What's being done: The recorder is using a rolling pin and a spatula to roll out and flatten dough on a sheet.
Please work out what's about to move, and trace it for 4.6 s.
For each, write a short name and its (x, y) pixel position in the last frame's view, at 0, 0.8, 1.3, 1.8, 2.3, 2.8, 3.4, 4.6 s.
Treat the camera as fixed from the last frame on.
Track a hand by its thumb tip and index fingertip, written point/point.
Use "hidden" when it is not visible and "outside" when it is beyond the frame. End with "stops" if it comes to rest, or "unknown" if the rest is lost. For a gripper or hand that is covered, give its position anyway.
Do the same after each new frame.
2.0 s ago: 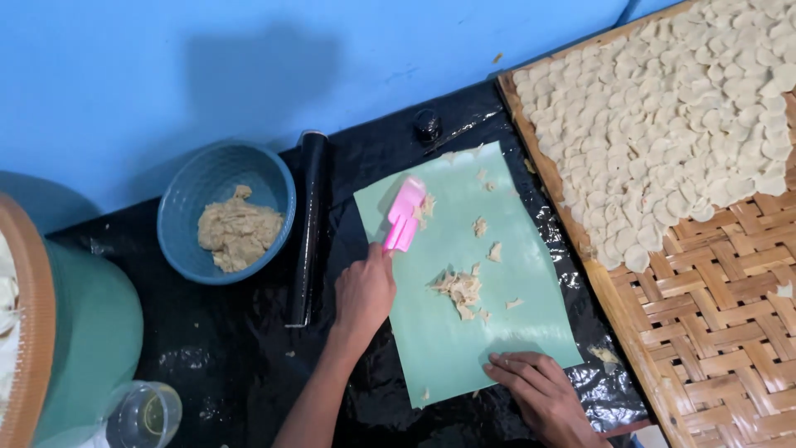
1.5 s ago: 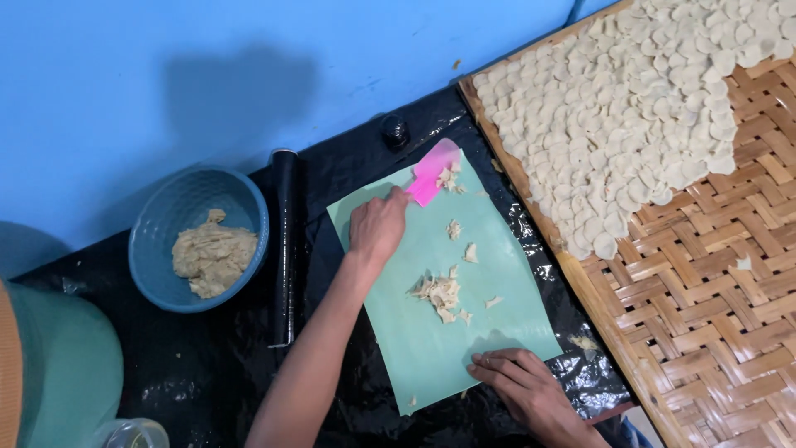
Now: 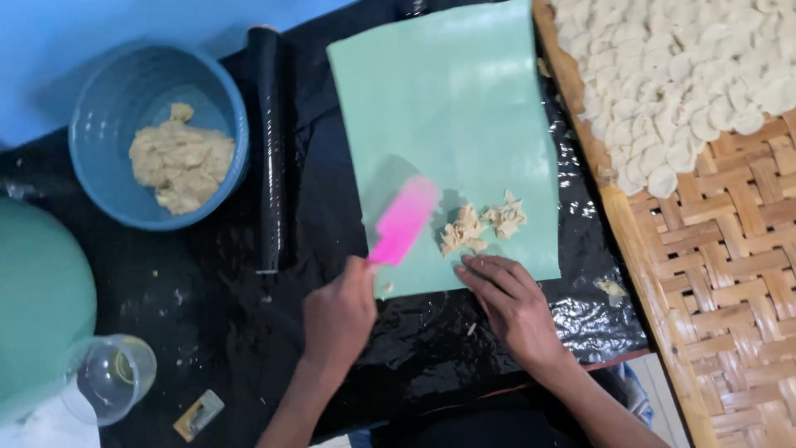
pink spatula: (387, 248) (403, 253) (466, 244) (412, 234) (392, 235) (311, 211) (300, 218) (307, 212)
black rolling pin: (267, 149) (267, 149) (267, 149) (267, 149) (267, 149) (267, 149) (267, 149) (429, 225)
small piece of dough: (465, 229) (441, 217) (509, 223) (496, 220) (453, 220) (453, 220) (434, 219) (429, 226)
left hand: (371, 271)/(364, 277) (395, 274)/(388, 289) (431, 288)/(449, 242) (405, 266)/(400, 237) (389, 273)/(393, 261) (327, 266)/(302, 235) (309, 273)/(280, 253) (397, 292)/(362, 250)
right hand: (474, 292)/(459, 266) (511, 259)/(526, 231) (532, 246)/(546, 218) (499, 236)/(517, 216) (506, 206)/(498, 186) (487, 230)/(483, 212) (437, 242)/(440, 207) (498, 307)/(485, 274)

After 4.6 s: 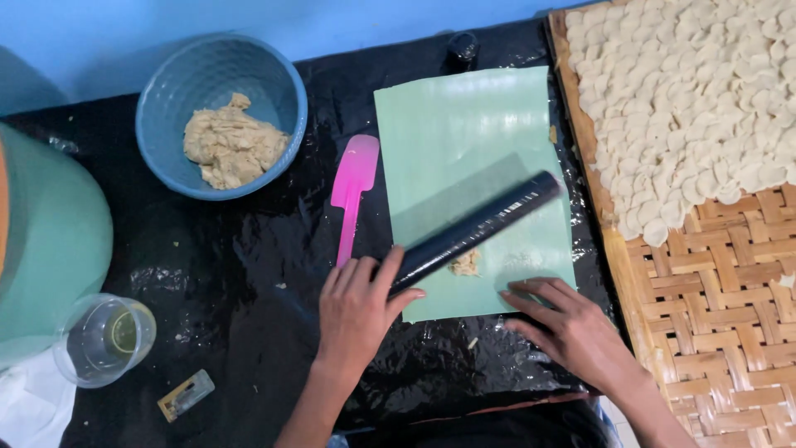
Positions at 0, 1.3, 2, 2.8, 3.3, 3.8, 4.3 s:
black rolling pin: (458, 240) (461, 216) (470, 222) (469, 228) (463, 213) (455, 191) (448, 154)
left hand: (422, 294)/(397, 248) (429, 183)/(399, 136) (352, 204)/(408, 156) (440, 248)/(438, 210) (429, 237)/(433, 197) (435, 214)/(423, 167) (435, 140)/(417, 96)
right hand: (512, 327)/(505, 294) (483, 165)/(497, 124) (421, 303)/(413, 270) (459, 201)/(463, 194) (486, 189)/(479, 178) (487, 183)/(497, 139) (477, 107)/(493, 67)

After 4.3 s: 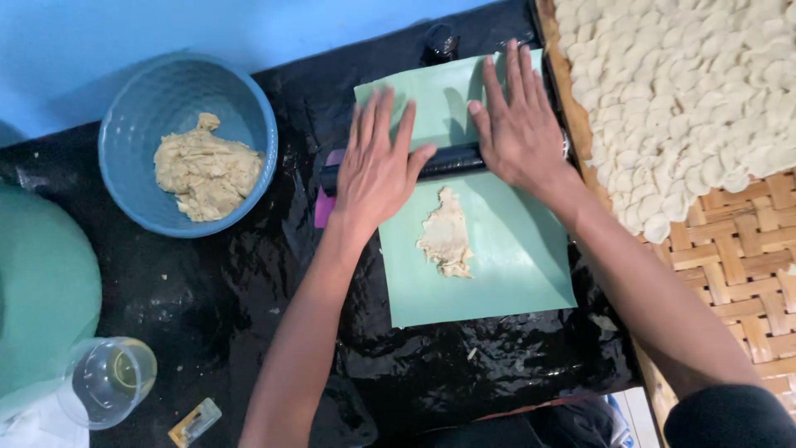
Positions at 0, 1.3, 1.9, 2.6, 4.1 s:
black rolling pin: (445, 162) (471, 211) (475, 194) (466, 160) (463, 191)
left hand: (431, 147)/(406, 99) (450, 203)/(409, 148) (438, 224)/(427, 183) (435, 137)/(396, 85) (429, 192)/(395, 152)
right hand: (475, 107)/(489, 59) (484, 178)/(499, 128) (500, 173)/(513, 133) (481, 93)/(505, 41) (476, 147)/(477, 102)

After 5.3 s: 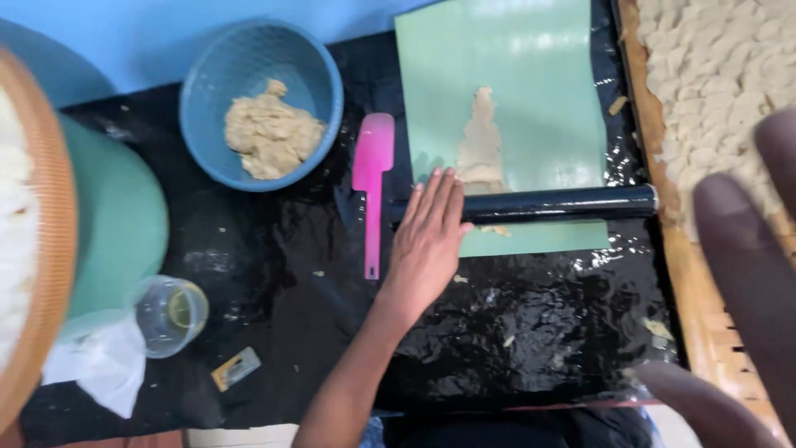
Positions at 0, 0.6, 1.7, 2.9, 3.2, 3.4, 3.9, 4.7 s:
black rolling pin: (525, 207) (524, 205) (500, 159) (509, 190) (510, 188) (509, 188) (511, 151) (467, 127)
left hand: (469, 226)/(457, 182) (452, 233)/(459, 196) (465, 152)/(431, 107) (458, 217)/(446, 171) (460, 216)/(447, 171) (456, 216)/(449, 173) (449, 216)/(430, 177) (438, 215)/(419, 188)
right hand: (593, 361)/(614, 228) (618, 318)/(637, 215) (520, 124)/(534, 76) (530, 239)/(518, 217) (530, 239)/(518, 217) (530, 238)/(518, 216) (541, 242)/(526, 217) (520, 196)/(519, 185)

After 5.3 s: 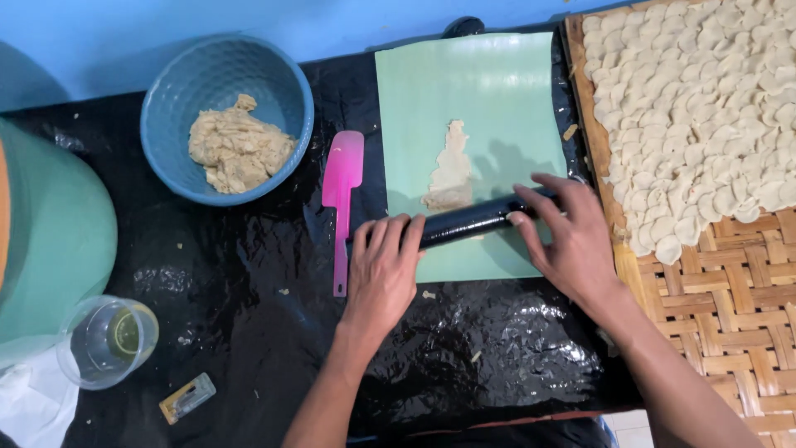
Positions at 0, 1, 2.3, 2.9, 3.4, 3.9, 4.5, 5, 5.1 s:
black rolling pin: (468, 221) (477, 252) (467, 204) (467, 233) (468, 220) (484, 272) (473, 243) (456, 207) (459, 222)
left hand: (420, 252)/(420, 216) (443, 279)/(425, 233) (439, 198)/(404, 150) (440, 257)/(411, 214) (439, 218)/(407, 180) (450, 318)/(434, 272) (442, 271)/(428, 233) (428, 197)/(396, 157) (436, 227)/(405, 187)
right hand: (518, 215)/(521, 189) (514, 261)/(523, 210) (491, 158)/(495, 119) (502, 229)/(520, 177) (504, 194)/(520, 149) (533, 301)/(545, 254) (522, 230)/(532, 203) (486, 168)/(497, 126) (497, 199)/(506, 156)

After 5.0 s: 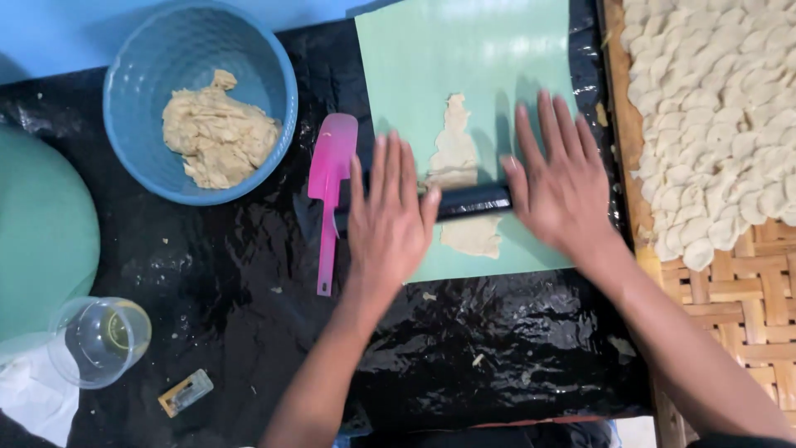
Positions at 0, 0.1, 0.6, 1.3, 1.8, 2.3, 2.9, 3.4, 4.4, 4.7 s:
black rolling pin: (469, 202) (472, 220) (495, 278) (471, 246) (473, 236) (455, 237) (422, 221) (476, 246) (504, 269) (499, 259)
light green sheet: (476, 134) (476, 134) (476, 134) (509, 146) (509, 199) stops
left hand: (437, 189)/(401, 142) (446, 224)/(411, 178) (450, 328)/(441, 284) (432, 295)/(402, 261) (451, 307)/(411, 278) (446, 292)/(398, 251) (421, 292)/(380, 267) (471, 320)/(425, 278) (443, 295)/(453, 258) (455, 286)/(448, 240)
right hand: (507, 158)/(524, 105) (517, 195)/(532, 142) (547, 325)/(561, 276) (571, 304)/(551, 278) (539, 334)/(535, 312) (452, 201)/(430, 156) (349, 170)/(344, 103) (423, 209)/(411, 148) (571, 275)/(571, 226) (532, 275)/(532, 229)

